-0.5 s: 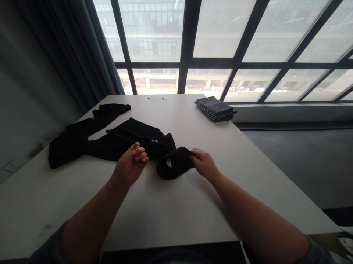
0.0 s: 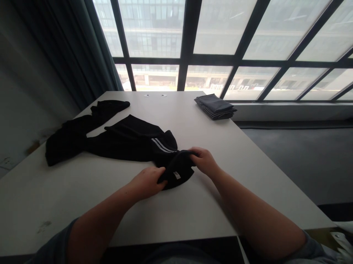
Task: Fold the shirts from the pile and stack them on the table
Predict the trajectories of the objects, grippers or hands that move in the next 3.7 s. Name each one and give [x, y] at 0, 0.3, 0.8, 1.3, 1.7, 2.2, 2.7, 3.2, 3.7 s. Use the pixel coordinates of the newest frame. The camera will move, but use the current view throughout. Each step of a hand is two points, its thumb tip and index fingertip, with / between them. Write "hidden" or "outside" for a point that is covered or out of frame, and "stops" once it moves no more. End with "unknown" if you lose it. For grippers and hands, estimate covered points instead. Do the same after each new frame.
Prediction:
left hand: [167, 182]/[166, 180] [159, 158]/[157, 157] [150, 153]/[155, 157] [165, 168]/[165, 154] [158, 165]/[163, 167] [155, 163]/[156, 168] [162, 169]/[160, 167] [150, 156]/[152, 155] [145, 158]/[146, 162]
right hand: [188, 155]/[184, 155] [188, 153]/[189, 151] [190, 155]/[189, 154] [184, 161]/[180, 160] [183, 158]/[178, 153] [183, 169]/[187, 176] [179, 174]/[174, 167] [188, 161]/[177, 160] [182, 175]/[179, 173]

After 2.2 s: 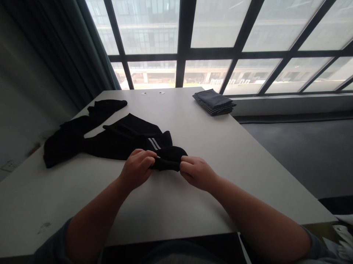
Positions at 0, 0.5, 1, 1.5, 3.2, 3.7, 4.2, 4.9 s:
black polo shirt with striped sleeve: [138, 141] [138, 142] [136, 140] [131, 144] [162, 120] [142, 136] [154, 113] [136, 51]
left hand: [151, 162]/[153, 167] [159, 168]/[156, 166] [147, 155]/[150, 153] [140, 158]/[141, 162] unknown
right hand: [179, 167]/[184, 174] [177, 172]/[172, 165] [185, 158]/[175, 157] [179, 173]/[176, 171] unknown

